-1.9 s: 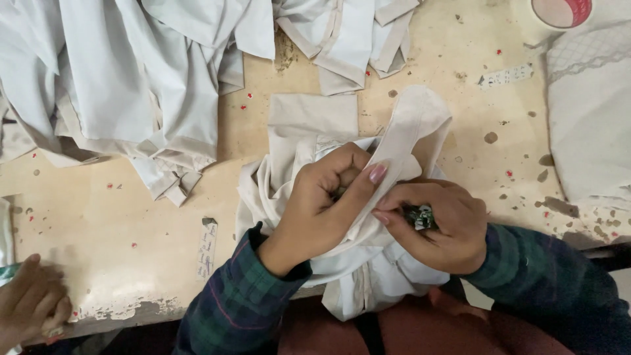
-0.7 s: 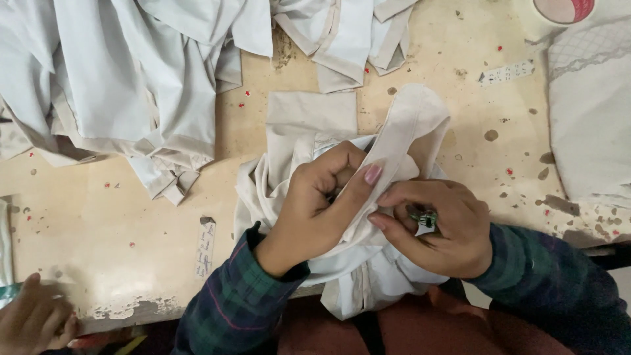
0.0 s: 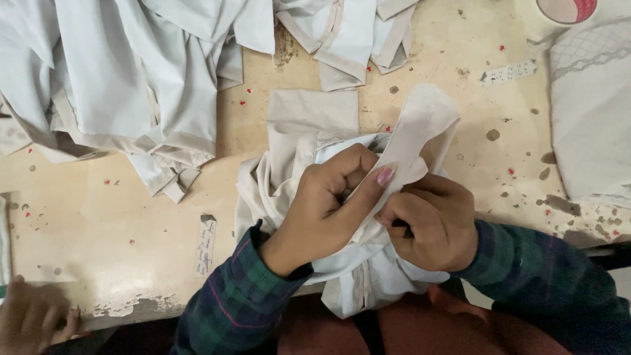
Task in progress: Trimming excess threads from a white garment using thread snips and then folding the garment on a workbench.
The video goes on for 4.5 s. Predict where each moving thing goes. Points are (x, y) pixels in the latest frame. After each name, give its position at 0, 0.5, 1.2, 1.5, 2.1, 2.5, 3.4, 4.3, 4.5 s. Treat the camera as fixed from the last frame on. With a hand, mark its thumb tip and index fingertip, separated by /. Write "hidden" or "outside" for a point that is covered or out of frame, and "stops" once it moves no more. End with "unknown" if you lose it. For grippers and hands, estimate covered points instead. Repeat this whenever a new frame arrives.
black and green thread snips: (401, 223) (463, 194) (425, 210) (425, 209) (422, 201) (421, 200) (421, 212) stops
left hand: (387, 173)/(374, 196) (378, 165)/(356, 191) (380, 169)/(370, 195) (383, 171)/(382, 192) (382, 171)/(381, 192) (383, 172)/(381, 191) (384, 169)/(378, 193) (384, 171)/(382, 193) (384, 171)/(384, 190)
right hand: (406, 204)/(393, 219) (438, 185)/(433, 183) (403, 200)/(393, 204) (404, 199)/(391, 203) (406, 200)/(395, 209) (407, 201)/(394, 208) (403, 206)/(398, 210) stops

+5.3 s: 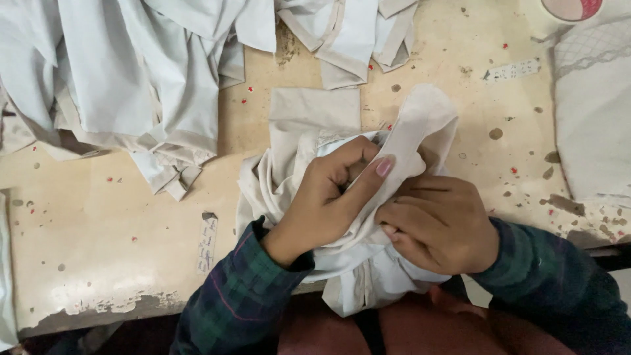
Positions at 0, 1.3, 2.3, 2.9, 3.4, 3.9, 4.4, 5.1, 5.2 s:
black and green thread snips: (409, 235) (424, 206) (409, 225) (448, 190) (426, 198) (480, 178) (431, 204) (405, 203) (405, 204)
left hand: (386, 162)/(378, 183) (385, 173)/(385, 190) (392, 175)/(385, 199) (379, 164)/(364, 186) (386, 170)/(371, 192) (383, 163)/(359, 190) (373, 150)/(355, 183) (379, 155)/(366, 191) (379, 155)/(363, 192)
right hand: (392, 230)/(380, 219) (402, 204)/(388, 213) (392, 204)/(404, 203) (396, 187)/(412, 167) (404, 187)/(412, 175) (449, 164)/(425, 170) (402, 200)/(397, 200) (385, 202)/(376, 209) (385, 204)/(373, 205)

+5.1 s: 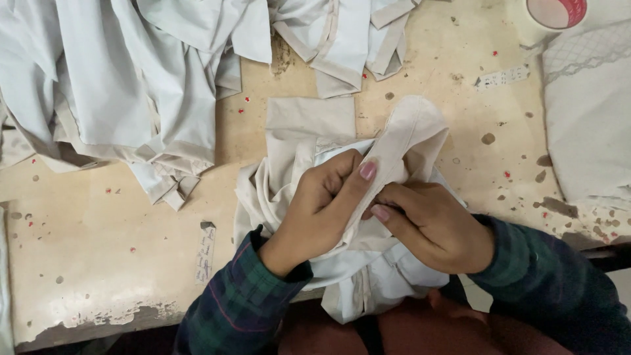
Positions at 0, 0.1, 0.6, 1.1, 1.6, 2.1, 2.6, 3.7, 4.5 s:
cream-white embroidered garment: (355, 217) (355, 218) (355, 218) (355, 220) (354, 219) (358, 219) (356, 221) (379, 201) (354, 222)
black and green thread snips: (399, 210) (399, 211) (399, 212) (397, 221) (417, 222) (412, 210) (482, 177) outside (523, 78)
left hand: (372, 164)/(360, 200) (372, 165)/(357, 200) (374, 167)/(360, 200) (377, 170)/(353, 201) (370, 163)/(347, 194) (376, 169)/(355, 199) (378, 173)/(349, 203) (265, 148)/(285, 124) (299, 171)/(309, 185)
right hand: (380, 209)/(372, 216) (379, 212)/(368, 212) (379, 213)/(369, 212) (378, 211)/(390, 213) (378, 213)/(388, 210) (395, 194)/(392, 204) (448, 173)/(439, 154) outside/(605, 75) (491, 59)/(502, 39)

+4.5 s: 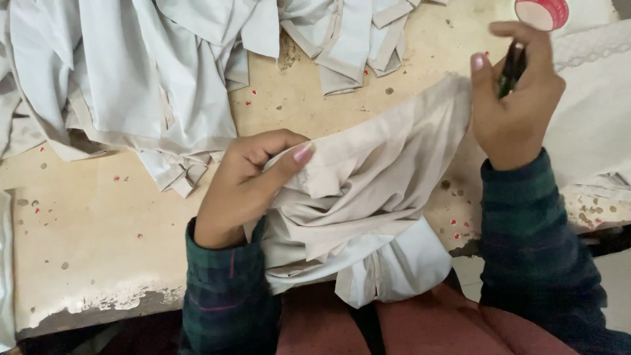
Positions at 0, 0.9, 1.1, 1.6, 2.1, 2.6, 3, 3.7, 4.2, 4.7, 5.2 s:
cream-white embroidered garment: (360, 197) (355, 211) (356, 214) (352, 209) (362, 192) stops
black and green thread snips: (512, 69) (439, 130) (420, 150) (421, 171) (409, 184) stops
left hand: (310, 149)/(318, 164) (308, 139)/(353, 136) (333, 162)/(367, 190) (362, 172)/(383, 160) (361, 166)/(381, 168) (362, 167)/(380, 171) (361, 164)/(370, 183) (364, 164)/(358, 188) (364, 165)/(364, 187) (366, 166)/(368, 185) (366, 167)/(381, 177)
right hand: (483, 52)/(493, 34) (411, 134)/(411, 149) (390, 161)/(392, 166) (402, 175)/(391, 187) (391, 186)/(388, 188) (391, 184)/(390, 189) (391, 181)/(390, 185) (392, 178)/(393, 182) (393, 185)/(386, 190) stops

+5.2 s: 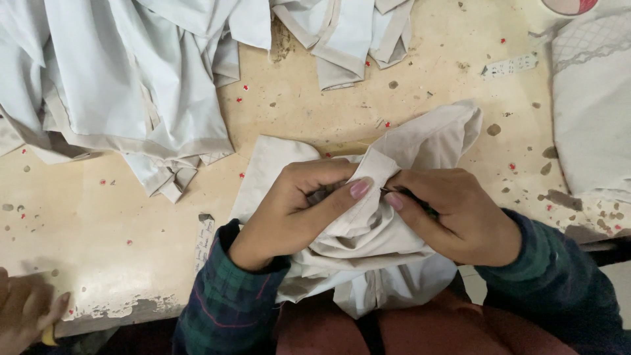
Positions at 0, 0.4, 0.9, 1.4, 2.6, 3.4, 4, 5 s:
black and green thread snips: (416, 199) (416, 200) (416, 198) (413, 204) (418, 204) (409, 212) (406, 216) (404, 225)
left hand: (366, 186)/(383, 195) (367, 185)/(384, 196) (366, 183)/(348, 212) (367, 184)/(338, 214) (366, 174)/(386, 160) (367, 206)/(390, 171) (368, 212)/(393, 169) (368, 212)/(396, 168)
right hand: (394, 200)/(386, 203) (394, 200)/(386, 197) (393, 197)/(389, 203) (391, 197)/(389, 199) (383, 214)/(395, 193) (389, 211)/(377, 207) (386, 216)/(389, 221) (384, 213)/(385, 209)

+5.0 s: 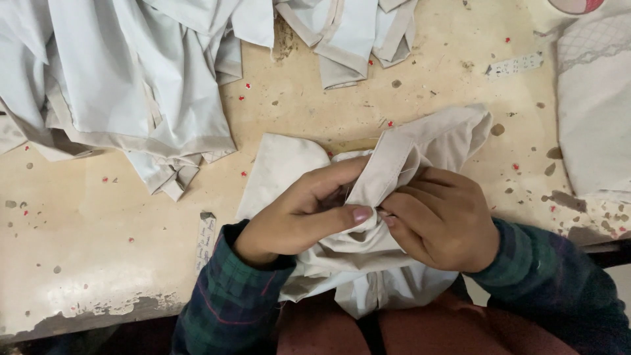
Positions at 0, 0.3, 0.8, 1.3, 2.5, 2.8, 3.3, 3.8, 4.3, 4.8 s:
black and green thread snips: (406, 225) (406, 219) (449, 183) (428, 188) (491, 121) (492, 120) (492, 119) (488, 109) (420, 202) (406, 192)
left hand: (371, 210)/(399, 167) (379, 212)/(406, 175) (372, 208)/(400, 172) (372, 178)/(372, 201) (359, 193)/(336, 113) (361, 193)/(337, 114) (363, 193)/(340, 118) (349, 175)/(339, 120) (370, 174)/(357, 120) (359, 154)/(375, 133)
right hand: (386, 212)/(388, 208) (387, 209)/(390, 209) (405, 182)/(414, 164) (420, 168)/(411, 182) (457, 106)/(459, 118) (459, 105)/(459, 117) (459, 103)/(458, 114) (453, 98)/(458, 110) (403, 210)/(387, 206) (387, 191)/(392, 191)

